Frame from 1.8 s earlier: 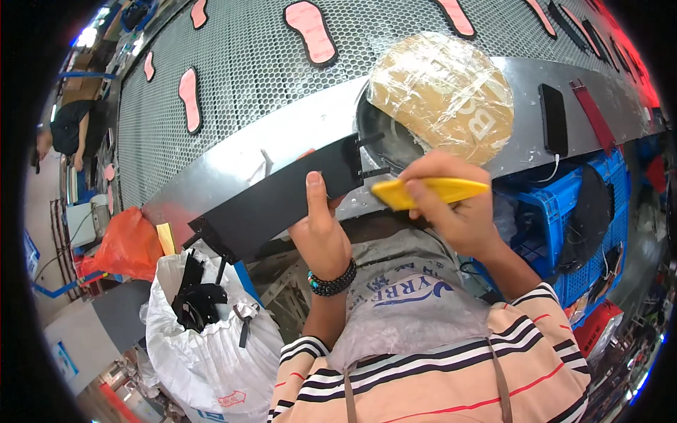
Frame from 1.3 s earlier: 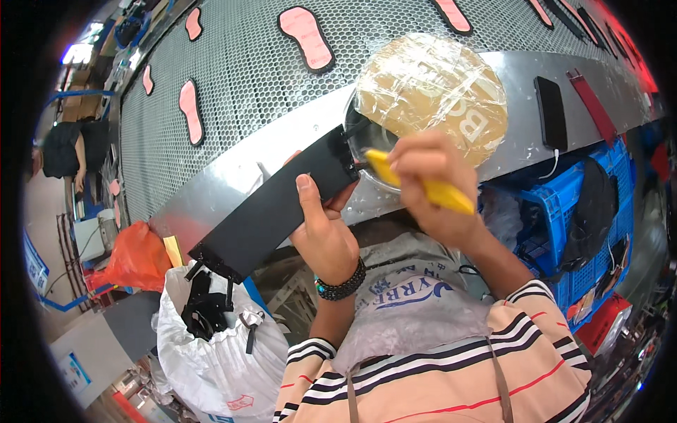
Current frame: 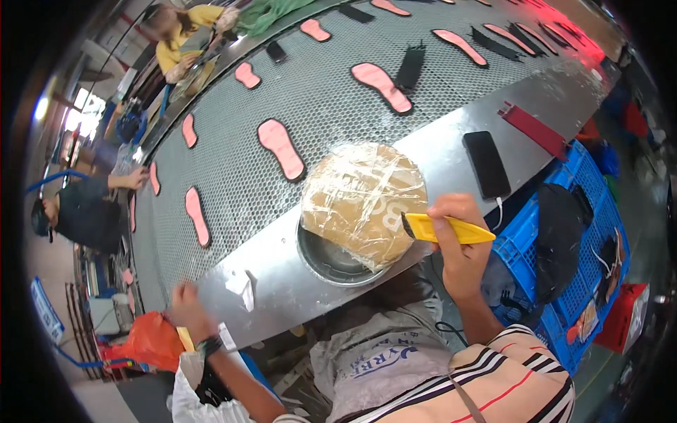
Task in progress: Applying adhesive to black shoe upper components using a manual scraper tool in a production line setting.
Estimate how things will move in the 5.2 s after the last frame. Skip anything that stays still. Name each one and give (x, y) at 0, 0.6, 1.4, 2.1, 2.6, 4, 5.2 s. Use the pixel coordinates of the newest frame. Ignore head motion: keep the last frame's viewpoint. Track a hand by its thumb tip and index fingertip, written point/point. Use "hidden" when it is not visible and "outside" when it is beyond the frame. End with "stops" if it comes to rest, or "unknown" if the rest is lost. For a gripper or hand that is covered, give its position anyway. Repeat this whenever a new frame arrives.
yellow scraper tool: (446, 228) (412, 267) (367, 266) (411, 290) (346, 267) (325, 330) (327, 278)
black shoe upper piece: hidden hidden (214, 383) (181, 321) (257, 361) (268, 325) (252, 333)
left hand: (192, 291)/(193, 289) (215, 409)/(205, 420) (222, 407)/(211, 393) (173, 304)/(157, 292) (249, 363)/(239, 307) (287, 307)/(289, 305) (271, 310)/(261, 299)
right hand: (436, 219)/(433, 215) (407, 258)/(402, 249) (360, 260)/(357, 253) (400, 281)/(399, 276) (338, 272)/(332, 265) (321, 331)/(310, 322) (314, 277)/(311, 271)

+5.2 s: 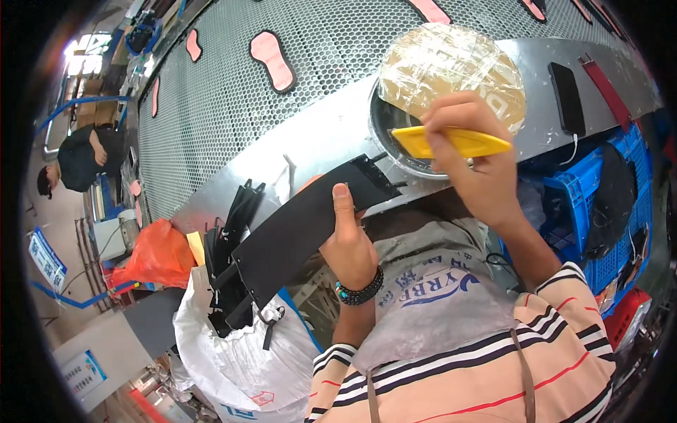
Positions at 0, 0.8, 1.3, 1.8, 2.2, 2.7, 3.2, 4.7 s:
yellow scraper tool: (451, 142) (461, 144) (453, 144) (427, 158) (436, 141) (426, 167) (432, 176) (600, 149)
black shoe upper piece: (307, 222) (363, 194) (276, 218) (298, 223) (307, 220) (310, 221) (308, 213) outside
left hand: (341, 189)/(324, 176) (342, 201)/(365, 205) (311, 176)/(324, 148) (345, 198)/(352, 182) (356, 194)/(356, 180) (357, 194)/(350, 185) (355, 176)/(345, 162) outside
right hand: (429, 140)/(432, 130) (410, 130)/(407, 130) (424, 139)/(431, 140) (418, 164)/(420, 154) (418, 150)/(417, 139) (405, 180)/(404, 166) (417, 166)/(419, 158) (591, 132)/(598, 132)

